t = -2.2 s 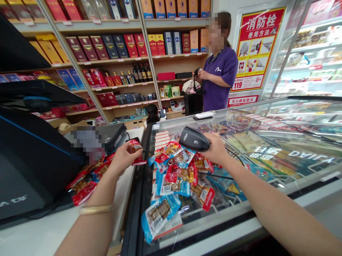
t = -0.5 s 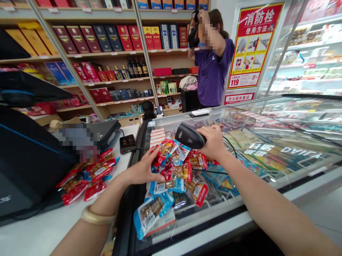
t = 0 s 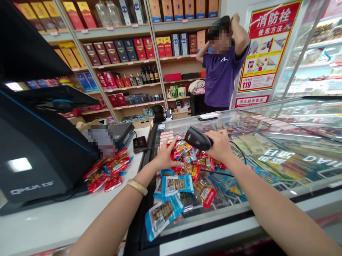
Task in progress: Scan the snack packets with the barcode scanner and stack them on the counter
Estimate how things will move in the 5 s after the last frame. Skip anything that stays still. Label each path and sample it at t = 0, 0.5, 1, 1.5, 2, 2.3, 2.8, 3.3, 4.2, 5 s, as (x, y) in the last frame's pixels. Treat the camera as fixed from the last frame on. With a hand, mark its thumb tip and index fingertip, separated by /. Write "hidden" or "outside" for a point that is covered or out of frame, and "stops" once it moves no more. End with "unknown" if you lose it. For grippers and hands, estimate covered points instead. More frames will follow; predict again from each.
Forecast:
black handheld barcode scanner: (198, 139) (197, 140) (196, 142) (191, 150) (185, 159) (185, 159) (188, 152) (191, 149) stops
red snack packet: hidden (101, 168) (93, 176) (131, 160) (150, 162) (153, 162) hidden hidden hidden hidden
blue snack packet: (164, 215) (164, 215) (164, 215) (164, 215) (164, 215) (164, 215) (171, 208) (181, 174) (176, 174) (176, 174)
left hand: (183, 166)/(176, 138) (120, 171)/(112, 157) (92, 182)/(97, 175) (131, 177)/(131, 174) (146, 174)/(148, 172) (149, 174)/(150, 172) (170, 217)/(169, 180) (179, 179)/(178, 158) (114, 171)/(128, 160) (120, 167)/(122, 163)
right hand: (203, 145)/(201, 139) (202, 146)/(199, 141) (201, 148)/(198, 142) (195, 156)/(193, 149) (194, 163)/(187, 156) (193, 163)/(188, 156) (194, 157)/(191, 149) (197, 154)/(193, 148) stops

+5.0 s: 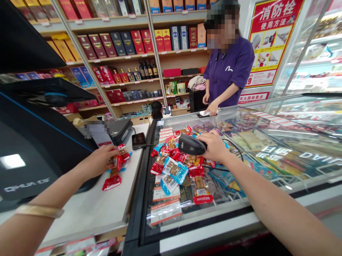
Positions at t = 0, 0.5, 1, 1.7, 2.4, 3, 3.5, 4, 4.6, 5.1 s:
black handheld barcode scanner: (192, 145) (193, 141) (190, 142) (196, 136) (194, 139) (195, 139) (194, 144) (188, 149) (198, 133) (200, 133)
red snack packet: (115, 158) (144, 133) (156, 137) (177, 152) hidden hidden hidden hidden hidden hidden
red snack packet: hidden hidden hidden hidden hidden (124, 143) (127, 139) (146, 143) (161, 144) hidden
left hand: (118, 164)/(120, 159) (152, 134)/(145, 129) (164, 140)/(158, 135) (179, 158)/(177, 151) (133, 149)/(125, 149) (123, 142)/(121, 142) (140, 139)/(134, 137) (156, 142)/(152, 141) (158, 139)/(155, 139) (163, 145)/(163, 136)
right hand: (198, 150)/(194, 144) (194, 149)/(193, 142) (191, 151)/(191, 147) (195, 146)/(196, 142) (194, 147)/(195, 142) (196, 146)/(197, 144) (190, 153)/(191, 145) (185, 160)/(185, 147) (196, 143)/(198, 138) (200, 141)/(201, 136)

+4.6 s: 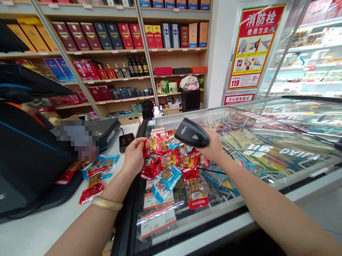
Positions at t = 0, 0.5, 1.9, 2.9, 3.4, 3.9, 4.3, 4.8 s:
black handheld barcode scanner: (192, 134) (193, 133) (189, 139) (190, 139) (191, 139) (191, 138) (190, 140) (182, 149)
red snack packet: (92, 188) (92, 188) (155, 135) (166, 145) hidden hidden hidden hidden
blue snack packet: (104, 164) (104, 164) (104, 164) (104, 164) (113, 162) (116, 162) (131, 144) (147, 145)
left hand: (149, 141)/(146, 141) (154, 147)/(154, 137) (150, 140)/(152, 132) (166, 150)/(166, 139) (119, 162)/(113, 153) (118, 160)/(110, 150) (134, 140)/(128, 137) (150, 143)/(143, 141)
right hand: (190, 144)/(192, 138) (194, 142)/(195, 136) (194, 144)/(192, 138) (195, 144)/(192, 138) (195, 145)/(193, 139) (195, 145)/(194, 138) (193, 146)/(192, 139) (188, 155)/(185, 148)

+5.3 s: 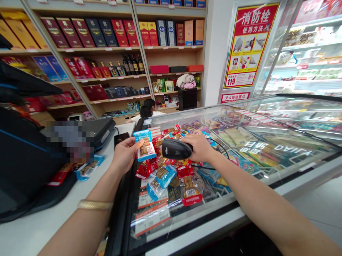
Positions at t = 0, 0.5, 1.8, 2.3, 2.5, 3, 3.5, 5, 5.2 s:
black handheld barcode scanner: (177, 149) (196, 130) (195, 132) (195, 129) (192, 130) (181, 139) (183, 137) (195, 129) (193, 129)
blue snack packet: (145, 145) (156, 138) (167, 138) (167, 138) (167, 138) hidden hidden hidden hidden
red snack packet: hidden hidden (86, 160) (107, 140) (139, 132) (153, 133) (152, 131) hidden hidden
red snack packet: (62, 174) (62, 174) (62, 174) (62, 174) (62, 174) (62, 174) (62, 174) (73, 154) (99, 135)
left hand: (148, 143)/(142, 140) (157, 133)/(153, 129) (94, 164)/(92, 161) (114, 144)/(99, 129) (141, 138)/(134, 123) (152, 138)/(150, 125) (153, 138)/(149, 124) (85, 158)/(85, 159) (114, 140)/(109, 136)
right hand: (182, 154)/(179, 149) (199, 136)/(198, 132) (198, 137)/(198, 134) (198, 136)/(197, 131) (195, 136)/(195, 130) (187, 144)/(185, 137) (189, 142)/(187, 135) (197, 136)/(197, 132) (196, 136)/(196, 131)

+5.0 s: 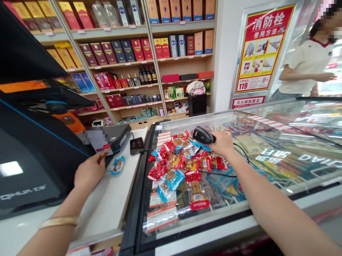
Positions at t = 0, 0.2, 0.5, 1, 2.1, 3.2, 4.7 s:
black handheld barcode scanner: (204, 135) (202, 135) (199, 137) (193, 143) (208, 132) (196, 136) (199, 137)
red snack packet: (103, 154) (122, 141) (155, 134) (161, 138) hidden hidden hidden
blue snack packet: (116, 166) (116, 166) (116, 166) (116, 166) (116, 166) (148, 132) (167, 136)
left hand: (108, 159)/(107, 159) (131, 143)/(127, 140) (154, 137)/(148, 135) (159, 140)/(154, 137) (149, 148)/(143, 140) (149, 138)/(147, 131) (178, 155)/(173, 142)
right hand: (205, 142)/(206, 137) (204, 142)/(205, 137) (202, 144)/(201, 137) (198, 149)/(195, 143) (210, 139)/(210, 133) (200, 143)/(199, 137) (203, 142)/(202, 137)

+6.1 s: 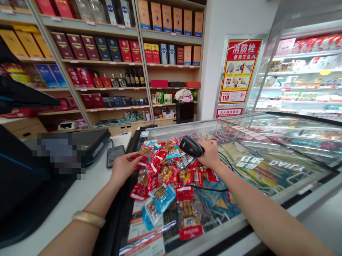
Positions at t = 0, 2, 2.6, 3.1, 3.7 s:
black handheld barcode scanner: (191, 147) (185, 157) (186, 154) stops
red snack packet: (143, 158) hidden (92, 182) stops
red snack packet: hidden hidden (159, 158) (157, 158) (141, 151)
right hand: (193, 152)/(194, 147) (189, 161)/(186, 155) (189, 159)/(188, 153) stops

